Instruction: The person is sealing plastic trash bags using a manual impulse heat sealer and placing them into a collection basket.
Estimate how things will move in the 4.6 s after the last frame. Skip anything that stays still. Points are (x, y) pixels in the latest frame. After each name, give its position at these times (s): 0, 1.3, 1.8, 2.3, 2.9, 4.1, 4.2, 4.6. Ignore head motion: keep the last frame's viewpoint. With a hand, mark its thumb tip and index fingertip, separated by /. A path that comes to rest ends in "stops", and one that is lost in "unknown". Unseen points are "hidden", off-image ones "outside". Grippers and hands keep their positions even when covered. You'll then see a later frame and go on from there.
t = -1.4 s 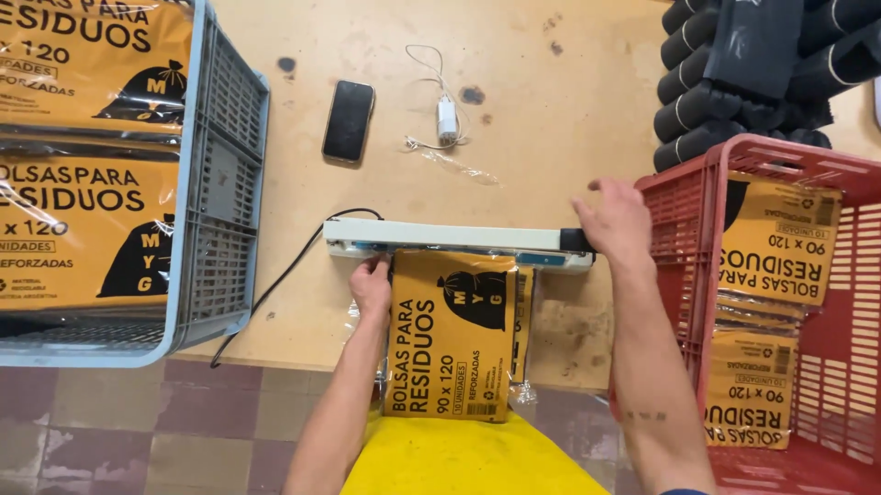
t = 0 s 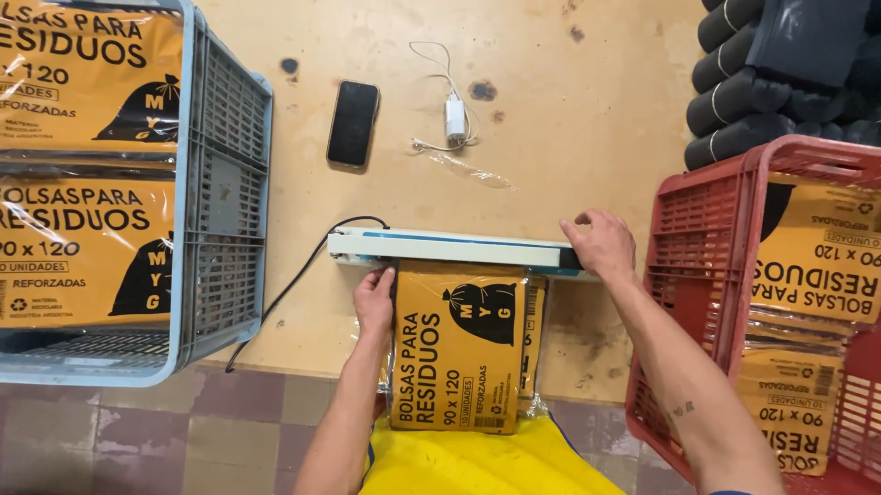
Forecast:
yellow packet of trash bags: (457, 346) (452, 430) (404, 426) (436, 386) (463, 352) stops
left hand: (400, 271)/(401, 276) (439, 408)/(424, 387) (382, 429)/(362, 408) (393, 341)/(378, 325) (409, 269)/(408, 268) (412, 268)/(406, 268) (416, 267)/(409, 269) (420, 267)/(416, 273)
right hand: (560, 222)/(576, 224) (478, 393)/(463, 333) (470, 356)/(465, 336) (485, 347)/(496, 340) (522, 282)/(525, 285) (596, 220)/(619, 211) (585, 203)/(613, 186) (554, 227)/(582, 219)

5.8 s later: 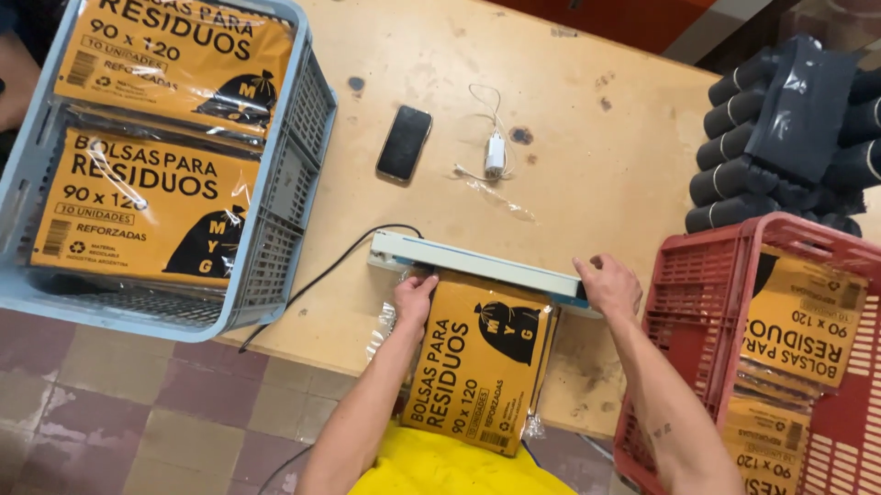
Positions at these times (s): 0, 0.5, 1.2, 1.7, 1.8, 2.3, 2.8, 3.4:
yellow packet of trash bags: (479, 362) (479, 363) (466, 376) (441, 406) (437, 401) (442, 371) (455, 342) (463, 347)
left hand: (444, 278)/(439, 283) (444, 279)/(439, 283) (446, 310)/(448, 300) (434, 364)/(433, 352) (431, 355)/(432, 346) (426, 308)/(423, 301) (386, 366)/(355, 371) (428, 409)/(420, 411)
right hand: (574, 260)/(593, 263) (574, 263)/(592, 266) (604, 297)/(607, 304) (485, 369)/(483, 347) (490, 357)/(492, 347) (495, 369)/(499, 369) (513, 294)/(522, 293) (526, 313)/(543, 294)

